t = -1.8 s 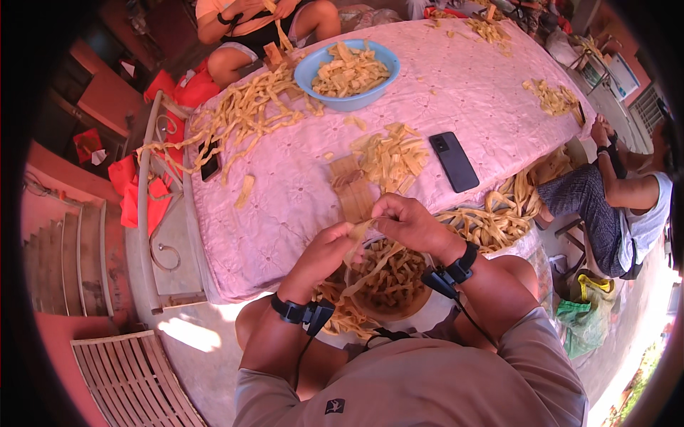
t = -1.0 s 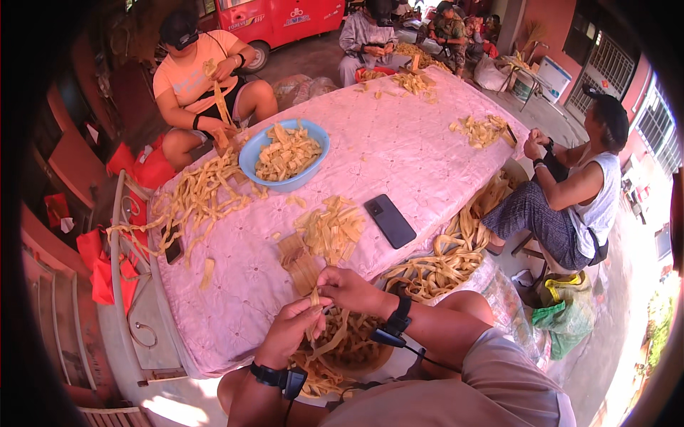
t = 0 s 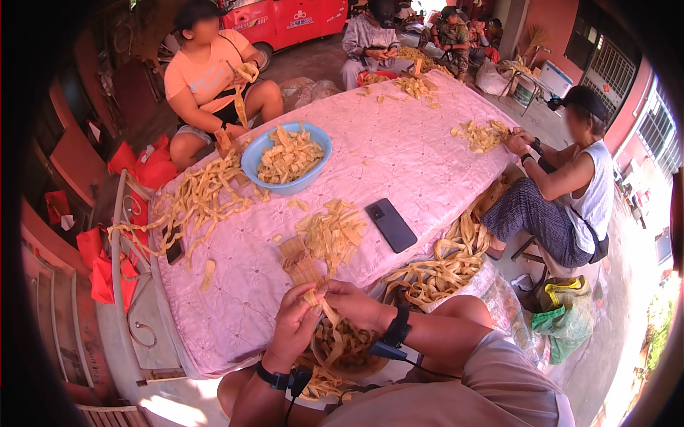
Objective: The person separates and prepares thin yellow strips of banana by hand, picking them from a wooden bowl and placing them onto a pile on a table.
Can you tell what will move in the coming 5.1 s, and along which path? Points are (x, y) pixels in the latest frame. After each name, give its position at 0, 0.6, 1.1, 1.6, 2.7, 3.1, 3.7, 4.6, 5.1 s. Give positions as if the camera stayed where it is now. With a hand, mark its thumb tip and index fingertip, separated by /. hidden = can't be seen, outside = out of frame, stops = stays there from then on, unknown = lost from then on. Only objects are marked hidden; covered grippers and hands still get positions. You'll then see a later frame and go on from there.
long thin yellow strip: (324, 306) (311, 298) (309, 297) (311, 293) (312, 300) (311, 300) (315, 302) (310, 294) (309, 322)
left hand: (317, 308)/(322, 295) (315, 302)/(317, 295) (311, 299)/(314, 295) (318, 298)/(320, 293) (316, 304)/(320, 299) (308, 300)/(305, 294) (318, 302)/(313, 282) (297, 295)/(297, 290) (308, 303)/(315, 300)
right hand: (318, 292)/(316, 297) (320, 298)/(322, 295) (320, 302)/(315, 293) (324, 292)/(321, 290) (323, 303)/(313, 284) (322, 293)/(317, 278) (322, 296)/(323, 295) (321, 301)/(320, 305) (319, 315)/(318, 323)

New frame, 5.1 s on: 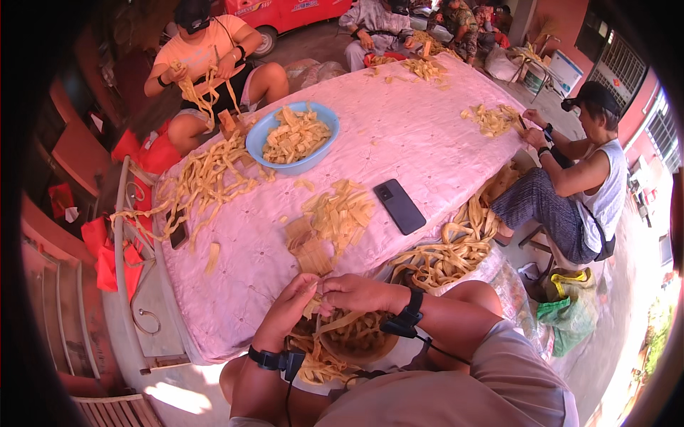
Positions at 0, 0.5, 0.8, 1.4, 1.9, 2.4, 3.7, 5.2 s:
long thin yellow strip: (314, 306) (326, 312) (319, 310) (317, 271) (316, 258) (331, 253) (338, 312) (390, 325)
left hand: (314, 287)/(321, 283) (316, 284)/(320, 284) (312, 281)/(313, 278) (302, 265)/(302, 262) (305, 259)/(306, 257) (301, 262)/(302, 257) (331, 309)/(330, 310) (336, 314)/(338, 308)
right hand: (325, 299)/(323, 307) (322, 297)/(317, 299) (321, 300)/(320, 300) (328, 268)/(329, 265) (328, 255)/(327, 249) (328, 255)/(331, 246) (337, 318)/(338, 308) (402, 295)/(401, 303)

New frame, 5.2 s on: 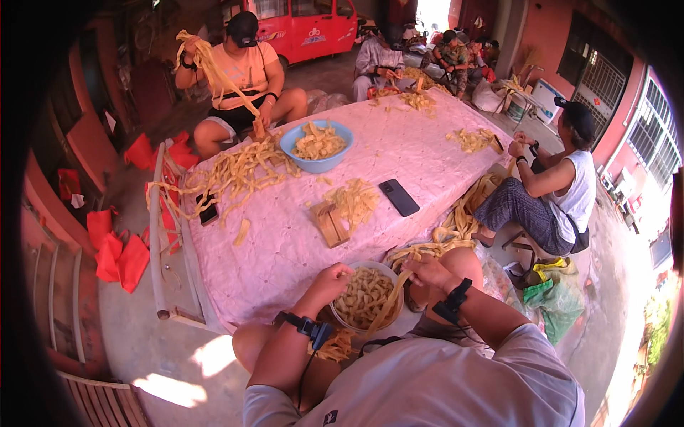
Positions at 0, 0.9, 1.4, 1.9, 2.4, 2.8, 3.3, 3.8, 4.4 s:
long thin yellow strip: (395, 290) (368, 263) (365, 254) (362, 254) (348, 284) (347, 275) (343, 248) (345, 242) (341, 239)
left hand: (351, 276)/(352, 274) (362, 266)/(367, 267) (361, 265)/(370, 270) (347, 250)/(362, 259) (345, 257)/(356, 257) (348, 262)/(358, 259) (338, 259)/(345, 251) (344, 252)/(350, 256) (338, 242)/(350, 246)
right hand: (404, 262)/(404, 270) (375, 253)/(374, 252) (375, 244)/(372, 242) (373, 257)/(369, 252) (362, 283)/(351, 274) (354, 268)/(349, 266) (355, 243)/(350, 239) (352, 234)/(350, 230) (347, 238)/(347, 241)

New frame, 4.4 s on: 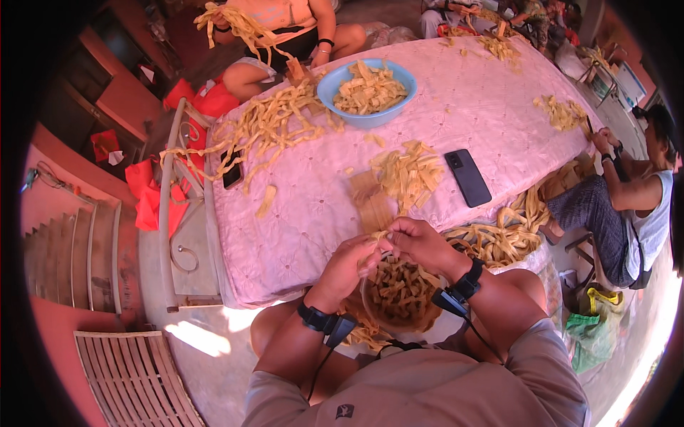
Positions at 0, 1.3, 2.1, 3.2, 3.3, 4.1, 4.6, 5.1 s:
long thin yellow strip: (379, 237) (380, 237) (381, 243) (378, 242) (377, 243) (382, 248) (395, 235) (390, 250)
left hand: (374, 244)/(389, 249) (372, 242)/(373, 224) (378, 239)/(383, 235) (377, 242)/(377, 237) (376, 242)/(376, 237) (384, 247)/(380, 240) (387, 250)/(386, 226) (389, 251)/(393, 243)
right hand: (389, 235)/(389, 237) (389, 229)/(389, 226) (389, 239)/(385, 231) (390, 249)/(384, 220) (388, 250)/(384, 221) (389, 237)/(386, 240) (406, 219)/(402, 223) (389, 238)/(392, 236)

